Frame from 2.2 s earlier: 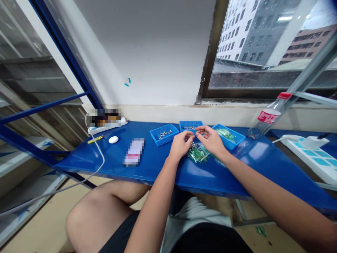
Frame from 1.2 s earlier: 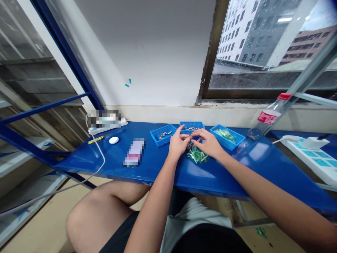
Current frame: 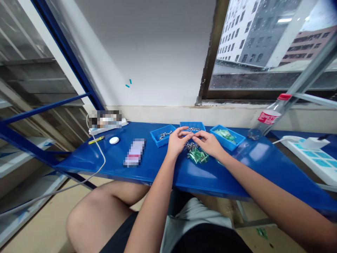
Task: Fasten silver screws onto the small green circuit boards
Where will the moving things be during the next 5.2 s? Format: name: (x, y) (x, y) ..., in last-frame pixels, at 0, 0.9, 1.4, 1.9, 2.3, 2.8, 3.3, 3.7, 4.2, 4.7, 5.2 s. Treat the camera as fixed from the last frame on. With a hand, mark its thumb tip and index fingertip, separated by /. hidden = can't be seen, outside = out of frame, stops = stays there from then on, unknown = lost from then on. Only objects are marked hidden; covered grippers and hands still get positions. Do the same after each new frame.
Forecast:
small silver screw: (193, 136) (196, 127) hidden hidden hidden hidden hidden hidden hidden hidden hidden
small silver screw: hidden hidden (188, 144) (188, 140) (189, 138) (192, 135) (192, 135) (191, 136) (192, 136) (191, 137) (193, 135)
left hand: (194, 135)/(189, 129) (190, 138)/(192, 135) (189, 144)/(192, 140) (186, 142)/(190, 136) (188, 137)/(191, 131) (191, 136)/(191, 133) (192, 135)/(191, 132) (192, 136)/(190, 133) (191, 133)/(192, 133) (192, 137)/(188, 129) (192, 137)/(189, 128)
right hand: (193, 138)/(193, 139) (196, 131)/(195, 134) (197, 130)/(197, 136) (196, 134)/(196, 138) (191, 141)/(191, 139) (193, 137)/(193, 136) (194, 138)/(193, 136) (193, 139)/(192, 137) (196, 137)/(195, 132) (193, 137)/(193, 138) (195, 136)/(195, 137)

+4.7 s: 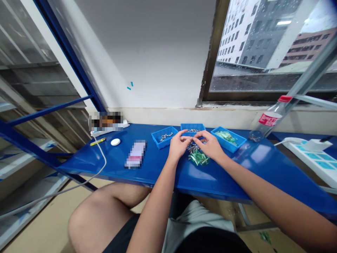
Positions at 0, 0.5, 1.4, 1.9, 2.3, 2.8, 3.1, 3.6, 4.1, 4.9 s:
small silver screw: (192, 138) (194, 137) (192, 138) (197, 129) hidden hidden hidden hidden hidden hidden
left hand: (193, 139)/(189, 131) (193, 138)/(190, 129) (193, 135)/(190, 135) (190, 135)/(192, 134) (183, 132)/(187, 134) (184, 133)/(188, 136) (184, 133)/(188, 136) (185, 133)/(188, 137) stops
right hand: (194, 139)/(194, 140) (196, 137)/(196, 138) (193, 141)/(191, 140) (197, 133)/(195, 135) (195, 140)/(190, 139) (197, 131)/(193, 130) (196, 129)/(192, 130) (194, 132)/(190, 133) (195, 131)/(191, 132) (190, 127)/(186, 126)

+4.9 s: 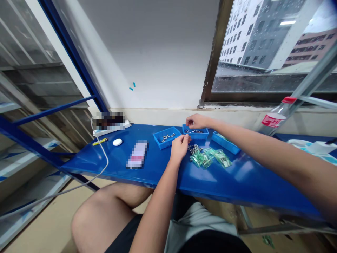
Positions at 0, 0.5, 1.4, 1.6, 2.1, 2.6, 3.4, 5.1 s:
small silver screw: hidden hidden (186, 143) (188, 133) (192, 139) (192, 136) (194, 137) (196, 131)
left hand: (188, 135)/(192, 139) (183, 135)/(187, 140) (179, 132)/(184, 136) (182, 131)/(186, 134) (192, 136)/(193, 136) (193, 137)/(194, 135) (194, 140)/(192, 131) (196, 148)/(197, 147)
right hand: (192, 127)/(187, 127) (176, 127)/(173, 127) (191, 146)/(186, 146) (196, 142)/(189, 137) (195, 141)/(194, 140) (197, 142)/(192, 138) (196, 138)/(195, 134) (197, 129)/(198, 138)

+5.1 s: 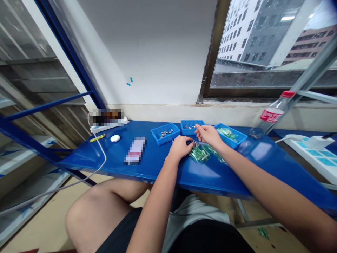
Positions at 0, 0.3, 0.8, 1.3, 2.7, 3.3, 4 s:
small silver screw: hidden (194, 143) (191, 137) (190, 133) stops
left hand: (193, 144)/(195, 142) (195, 145)/(196, 143) (190, 139)/(191, 138) (189, 135)/(189, 130) (193, 136)/(194, 136) (190, 138)/(190, 131) (192, 137)/(192, 135)
right hand: (195, 125)/(195, 134) (194, 132)/(195, 137) (193, 135)/(193, 137) (193, 137)/(191, 134) (194, 139)/(192, 137) (192, 137)/(192, 134) (193, 135)/(193, 134)

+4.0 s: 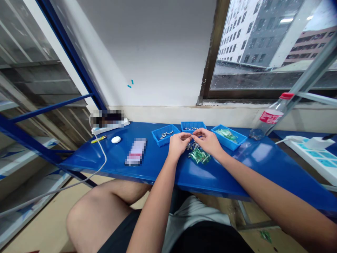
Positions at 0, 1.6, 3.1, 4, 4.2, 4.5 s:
small silver screw: hidden (184, 144) (192, 136) stops
left hand: (192, 138)/(192, 136) (179, 130)/(178, 126) (192, 139)/(190, 128) (192, 134)/(187, 127) stops
right hand: (193, 137)/(193, 135) (189, 147)/(185, 147) (193, 137)/(193, 133) (191, 137)/(191, 131) (190, 138)/(189, 135) (191, 137)/(189, 138)

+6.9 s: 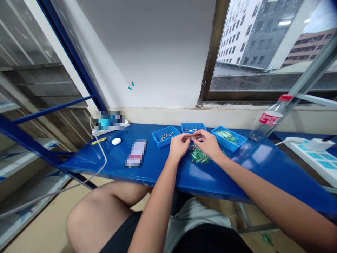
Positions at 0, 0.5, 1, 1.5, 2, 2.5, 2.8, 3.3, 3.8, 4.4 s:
left hand: (190, 140)/(193, 137) (193, 137)/(194, 138) (191, 140)/(191, 138) (191, 138)/(192, 138) (191, 141)/(191, 139) (192, 138)/(192, 139) (191, 140)/(192, 138) (191, 139)/(189, 132) (188, 135)/(185, 129) (175, 135)/(178, 132)
right hand: (193, 139)/(193, 137) (195, 140)/(192, 138) (193, 139)/(192, 137) (195, 140)/(192, 138) (193, 140)/(192, 138) (194, 141)/(192, 138) (193, 139)/(192, 138) (192, 138)/(194, 136) (193, 137)/(192, 135) (187, 149)/(185, 146)

